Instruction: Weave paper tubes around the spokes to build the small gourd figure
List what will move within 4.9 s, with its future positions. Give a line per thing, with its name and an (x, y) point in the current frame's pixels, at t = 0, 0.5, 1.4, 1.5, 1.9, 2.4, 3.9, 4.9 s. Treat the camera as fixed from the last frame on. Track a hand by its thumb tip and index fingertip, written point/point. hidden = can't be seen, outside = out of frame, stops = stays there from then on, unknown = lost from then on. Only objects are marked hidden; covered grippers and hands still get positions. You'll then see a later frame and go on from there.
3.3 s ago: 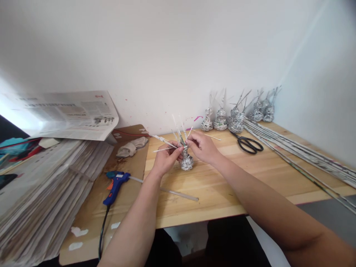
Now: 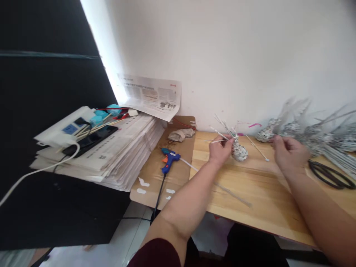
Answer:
left hand: (237, 137)/(233, 138) (236, 141)/(231, 140) (240, 144)/(231, 143) stops

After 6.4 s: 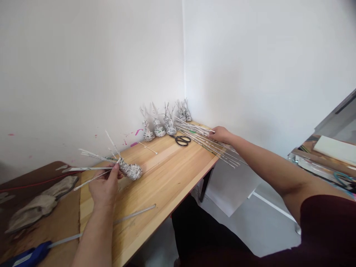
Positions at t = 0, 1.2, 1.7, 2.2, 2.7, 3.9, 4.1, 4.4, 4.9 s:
woven paper gourd with spread spokes: (131, 170) (130, 171) (134, 171) (120, 199) outside hidden hidden hidden hidden
long rolled paper tube: hidden hidden (224, 138) (190, 169) (141, 173) (89, 243) stops
blue hot glue gun: (32, 256) (32, 256) (32, 256) (32, 256) (32, 256) (29, 258) outside outside outside
left hand: (120, 165)/(117, 165) (119, 165)/(116, 165) (124, 166)/(120, 166) (94, 198)/(92, 196) unknown
right hand: (207, 137)/(211, 138) (213, 148)/(216, 145) (220, 133)/(218, 137) (188, 157)/(191, 159) (146, 157)/(147, 165) outside outside unknown

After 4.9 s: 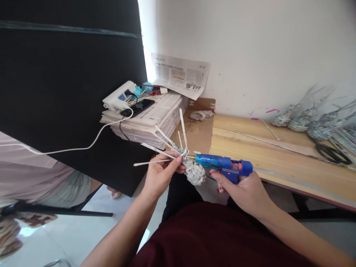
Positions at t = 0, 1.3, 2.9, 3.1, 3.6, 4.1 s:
woven paper gourd with spread spokes: (193, 171) (201, 173) (200, 173) (200, 173) (192, 170) (192, 171)
blue hot glue gun: (228, 166) (224, 174) (223, 172) (223, 167) (210, 137) (203, 132)
left hand: (182, 158)/(180, 157) (192, 160)/(187, 158) (189, 160)/(186, 158) (189, 160)/(186, 159) (181, 159)/(176, 157) (181, 162)/(176, 159)
right hand: (212, 173)/(214, 176) (219, 177)/(222, 176) (220, 174)/(221, 174) (217, 171)/(221, 171) (206, 135)/(206, 139) (211, 128)/(214, 134)

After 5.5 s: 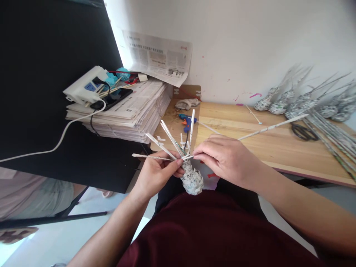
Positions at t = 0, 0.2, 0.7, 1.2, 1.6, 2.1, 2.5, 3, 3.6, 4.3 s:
woven paper gourd with spread spokes: (191, 177) (192, 178) (189, 180) (188, 179) (189, 184) (191, 189) (191, 192) (192, 190) stops
long rolled paper tube: (249, 136) (249, 136) (243, 134) (243, 138) (241, 144) (246, 144) (246, 153) (247, 153) (252, 154) (264, 155)
left hand: (185, 161)/(182, 159) (186, 162)/(183, 159) (184, 164)/(182, 162) (186, 166)/(182, 164) (185, 167)/(184, 166) (189, 172)/(187, 171) (189, 174)/(186, 172) (190, 175)/(187, 174) (190, 174)/(186, 174) (191, 176)/(188, 178)
right hand: (197, 156)/(196, 159) (197, 156)/(196, 158) (193, 156)/(193, 159) (194, 158)/(197, 162) (194, 162)/(194, 164) (196, 168)/(196, 170) (196, 171)/(195, 173) (198, 171)/(196, 174) (198, 172)/(196, 173) (200, 174)/(198, 176)

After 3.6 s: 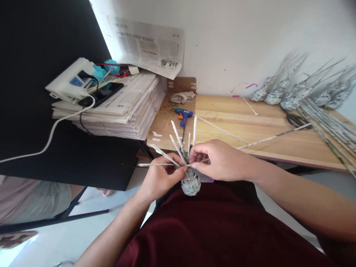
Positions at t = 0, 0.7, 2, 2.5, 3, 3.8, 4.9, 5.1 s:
woven paper gourd with spread spokes: (190, 181) (190, 183) (236, 116) (239, 106) stops
long rolled paper tube: (250, 145) (257, 147) (310, 115) (292, 97) (289, 101) (296, 100) (323, 100) (343, 69)
left hand: (188, 168)/(184, 169) (189, 170)/(187, 172) (241, 110)/(237, 110) (242, 101)/(238, 100) (240, 101)/(242, 93) (241, 101)/(237, 100) (244, 100)/(238, 102) (244, 99)/(238, 102)
right hand: (196, 166)/(194, 167) (198, 168)/(197, 170) (248, 109)/(246, 109) (249, 100)/(245, 99) (249, 102)/(245, 101) (249, 100)/(247, 104) (249, 96)/(247, 99) (251, 93)/(247, 99)

